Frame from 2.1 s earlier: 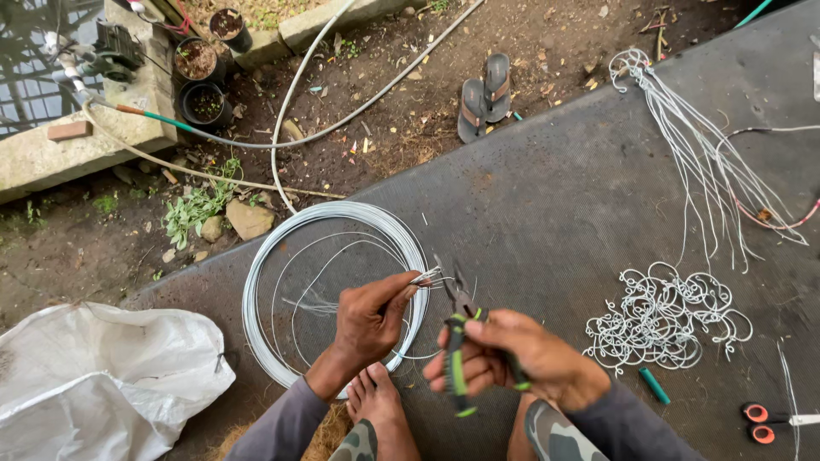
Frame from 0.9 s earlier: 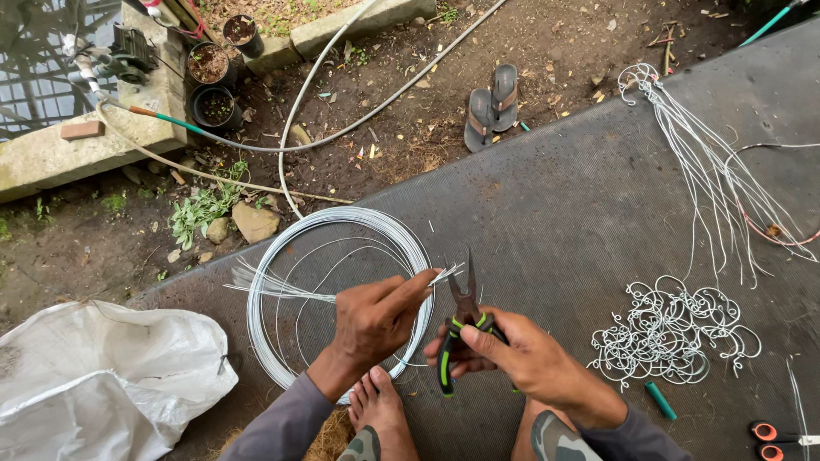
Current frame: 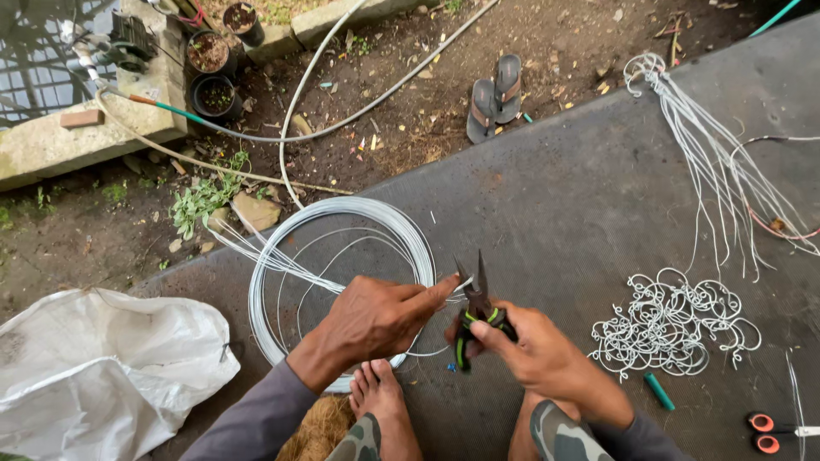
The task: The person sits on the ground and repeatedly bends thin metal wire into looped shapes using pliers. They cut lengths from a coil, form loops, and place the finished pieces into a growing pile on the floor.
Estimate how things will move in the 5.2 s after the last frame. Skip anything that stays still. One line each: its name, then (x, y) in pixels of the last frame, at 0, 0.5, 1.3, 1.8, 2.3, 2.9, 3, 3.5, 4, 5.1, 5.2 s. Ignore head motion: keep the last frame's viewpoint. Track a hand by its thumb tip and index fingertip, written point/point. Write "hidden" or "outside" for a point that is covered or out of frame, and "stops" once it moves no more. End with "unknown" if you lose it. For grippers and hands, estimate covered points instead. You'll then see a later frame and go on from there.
green and black needle-nose pliers: (478, 311) (476, 323) (466, 305) (461, 304) (468, 313) (449, 306) (453, 319) (508, 306) (563, 319) stops
bundle of folded wire lengths: (338, 288) (349, 295) (342, 287) (337, 281) (347, 276) (319, 290) (325, 290) (388, 283) (439, 278) stops
left hand: (431, 315)/(458, 282) (424, 322)/(456, 296) (419, 301)/(446, 276) (410, 302)/(440, 277) (414, 308)/(453, 288) (400, 265)/(412, 239) (404, 259)/(411, 233) (411, 266)/(425, 260) (451, 283)/(458, 273) (446, 282)/(445, 265) (437, 287)/(439, 270)
right hand: (470, 326)/(463, 318) (475, 340)/(451, 336) (441, 309)/(455, 331) (445, 304)/(429, 321) (436, 316)/(458, 340) (441, 324)/(441, 309) (442, 333)/(431, 323) (515, 317)/(522, 291) (468, 272)/(455, 257) (460, 273)/(453, 271) (458, 283)/(457, 281)

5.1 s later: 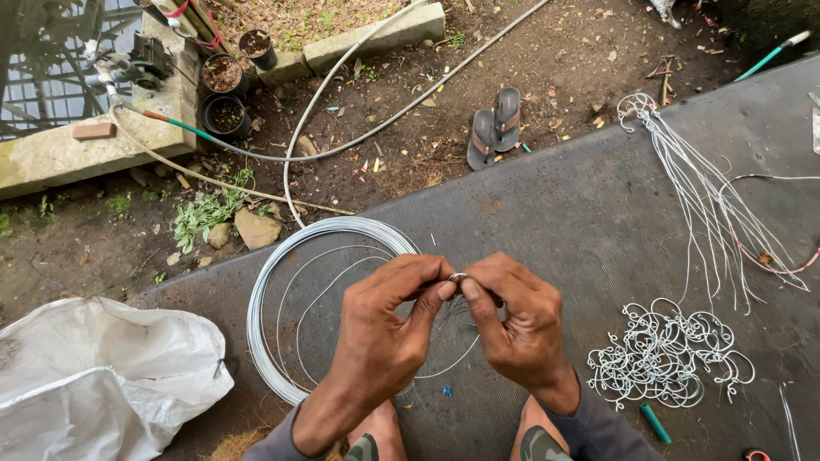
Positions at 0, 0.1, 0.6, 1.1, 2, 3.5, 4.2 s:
bundle of folded wire lengths: (448, 288) (447, 289) (446, 292) (448, 294) (454, 304) (406, 241) (444, 247)
left hand: (452, 287)/(451, 272) (444, 291)/(445, 275) (440, 288)/(444, 275) (441, 288)/(445, 273) (435, 282)/(440, 267) (391, 206)/(411, 198) (446, 251)/(453, 230)
right hand: (463, 281)/(458, 279) (463, 290)/(462, 288) (456, 283)/(454, 280) (459, 283)/(454, 280) (483, 272)/(471, 267) (457, 338)/(439, 314) (467, 323)/(458, 316)

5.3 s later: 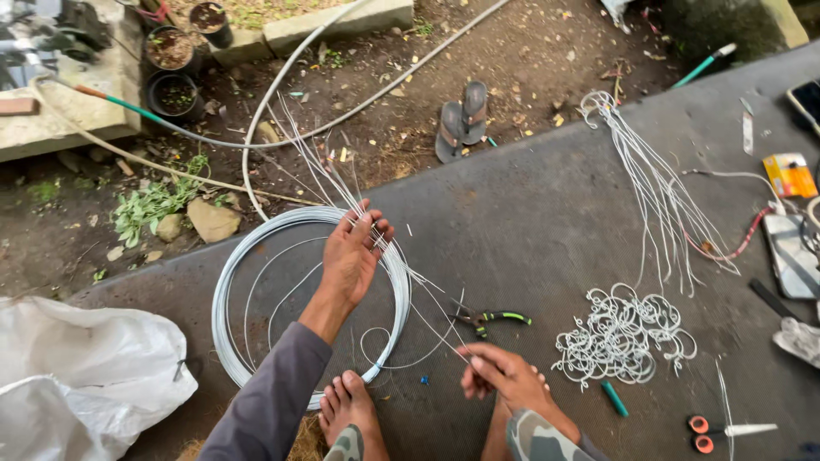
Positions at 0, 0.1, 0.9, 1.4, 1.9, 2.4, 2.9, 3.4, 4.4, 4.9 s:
bundle of folded wire lengths: (365, 224) (351, 219) (269, 211) (250, 183) (506, 132) (542, 227) (529, 228) stops
single folded wire length: (429, 323) (437, 340) (521, 335) (764, 376) (746, 421) hidden hidden hidden (426, 316) (393, 256)
left hand: (366, 217)/(368, 203) (354, 216)/(356, 204) (237, 187)/(256, 203) (219, 152)/(241, 166) (513, 134)/(504, 126) (567, 235)/(568, 231) (614, 240)/(636, 213) (726, 151)/(706, 177) (352, 204)/(341, 194) (376, 216)/(383, 196)
right hand: (477, 361)/(459, 351) (489, 380)/(471, 370) (642, 393)/(624, 382) (531, 368)/(540, 368) (526, 371)/(538, 369) (530, 377)/(544, 366) (564, 352)/(575, 343) outside (648, 352)/(655, 344) (654, 357)/(658, 352)

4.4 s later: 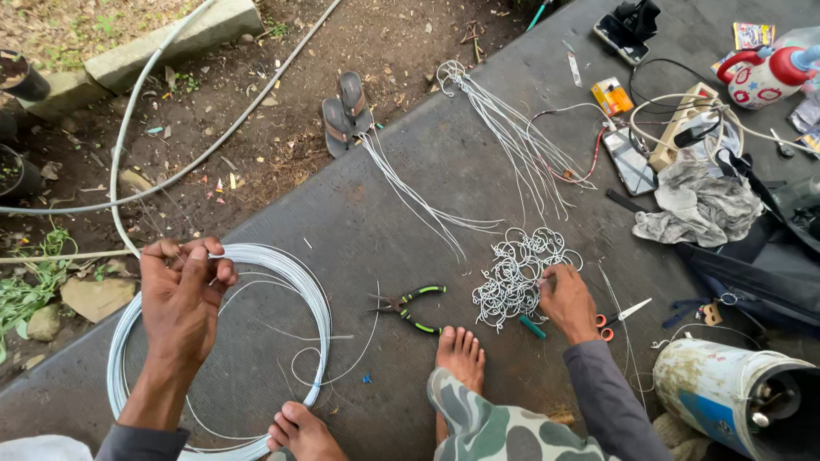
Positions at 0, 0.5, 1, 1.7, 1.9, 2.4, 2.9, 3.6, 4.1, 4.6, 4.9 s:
single folded wire length: (327, 336) (269, 289) (265, 299) (211, 341) (279, 355) (284, 352) (282, 358) (288, 363) (240, 330) (264, 304) (279, 304)
curved wire hook: hidden (547, 288) (565, 271) (463, 304) (427, 316) (321, 350) (324, 350) (365, 336) (394, 326) stops
left hand: (199, 252)/(180, 245) (231, 256)/(234, 230) (218, 250)/(215, 234) (227, 334)/(225, 331) (292, 365)/(278, 353) (284, 361)/(280, 355) (277, 374)/(281, 372) (289, 367)/(278, 364) (233, 353)/(235, 343) (258, 319)/(250, 316) (272, 310)/(268, 301)
right hand: (544, 282)/(548, 273) (549, 285)/(552, 279) (571, 281)/(574, 276) (410, 355)/(412, 341) (404, 344)/(404, 328) (342, 365)/(319, 354) (340, 374)/(319, 357) (363, 354)/(339, 340) (404, 306)/(370, 298) (386, 319)/(381, 304) (304, 363)/(297, 350)

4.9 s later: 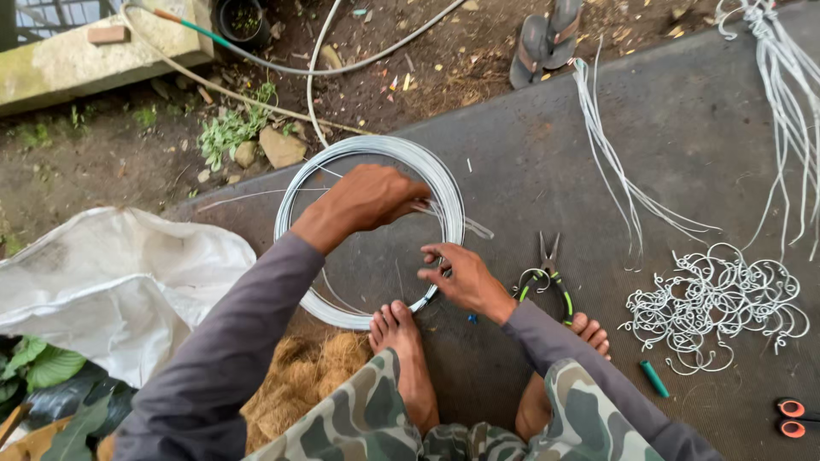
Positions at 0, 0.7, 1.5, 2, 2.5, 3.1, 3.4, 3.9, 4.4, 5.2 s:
single folded wire length: (429, 209) (341, 310) (340, 303) (343, 310) (275, 172) (426, 123) (352, 92) (306, 106) (355, 105) (430, 160)
curved wire hook: (533, 279) (533, 279) (533, 279) (533, 279) (533, 279) (533, 279) (533, 279) (526, 272) (515, 239) (474, 182)
large coil of silver wire: (369, 232) (367, 233) (359, 240) (359, 245) (354, 253) (360, 263) (357, 246) stops
left hand: (421, 211)/(421, 202) (335, 313)/(345, 293) (329, 308)/(331, 293) (331, 314)/(331, 311) (288, 198)/(291, 187) (443, 149)/(458, 168) (355, 116)/(372, 132) (324, 116)/(341, 126) (376, 144)/(375, 130) (442, 169)/(451, 155)
right hand: (428, 271)/(427, 257) (586, 199)/(575, 196) (810, 176)/(791, 175) (750, 176)/(732, 174) (769, 109)/(739, 120) (595, 142)/(566, 136) (603, 126)/(609, 100) (535, 269)/(535, 260) (534, 239)/(538, 229) (469, 194)/(477, 169)

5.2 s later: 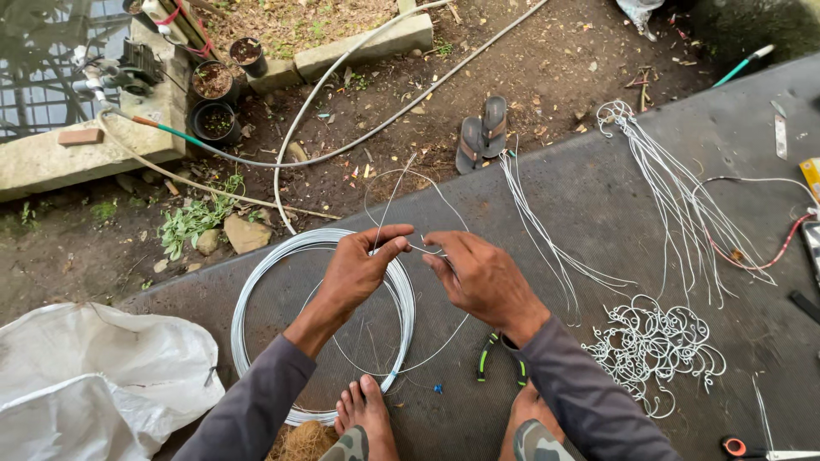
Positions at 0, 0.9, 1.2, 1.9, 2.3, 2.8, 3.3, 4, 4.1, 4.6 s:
single folded wire length: (391, 237) (412, 243) (423, 249) (423, 248) (436, 257) (424, 253) (432, 240) (443, 246) (438, 248) (410, 251)
curved wire hook: (433, 251) (463, 244) (470, 236) (447, 247) (469, 244) (442, 246) (432, 219) (437, 199) (438, 200) (424, 185)
left hand: (402, 244)/(408, 232) (414, 251)/(424, 239) (424, 262)/(436, 251) (421, 256)/(435, 243) (423, 259)/(434, 263) (431, 265)/(437, 251) (431, 251)/(434, 245) (419, 229)/(431, 219) (420, 224)/(433, 215) (419, 209)/(427, 204)
right hand: (429, 262)/(433, 242) (489, 212)/(480, 205) (490, 207)/(479, 203) (466, 221)/(457, 216) (483, 214)/(473, 214) (461, 222)/(455, 219) (445, 243)/(449, 229) (458, 264)/(462, 259) (446, 264)/(452, 262) (392, 292)/(420, 257)

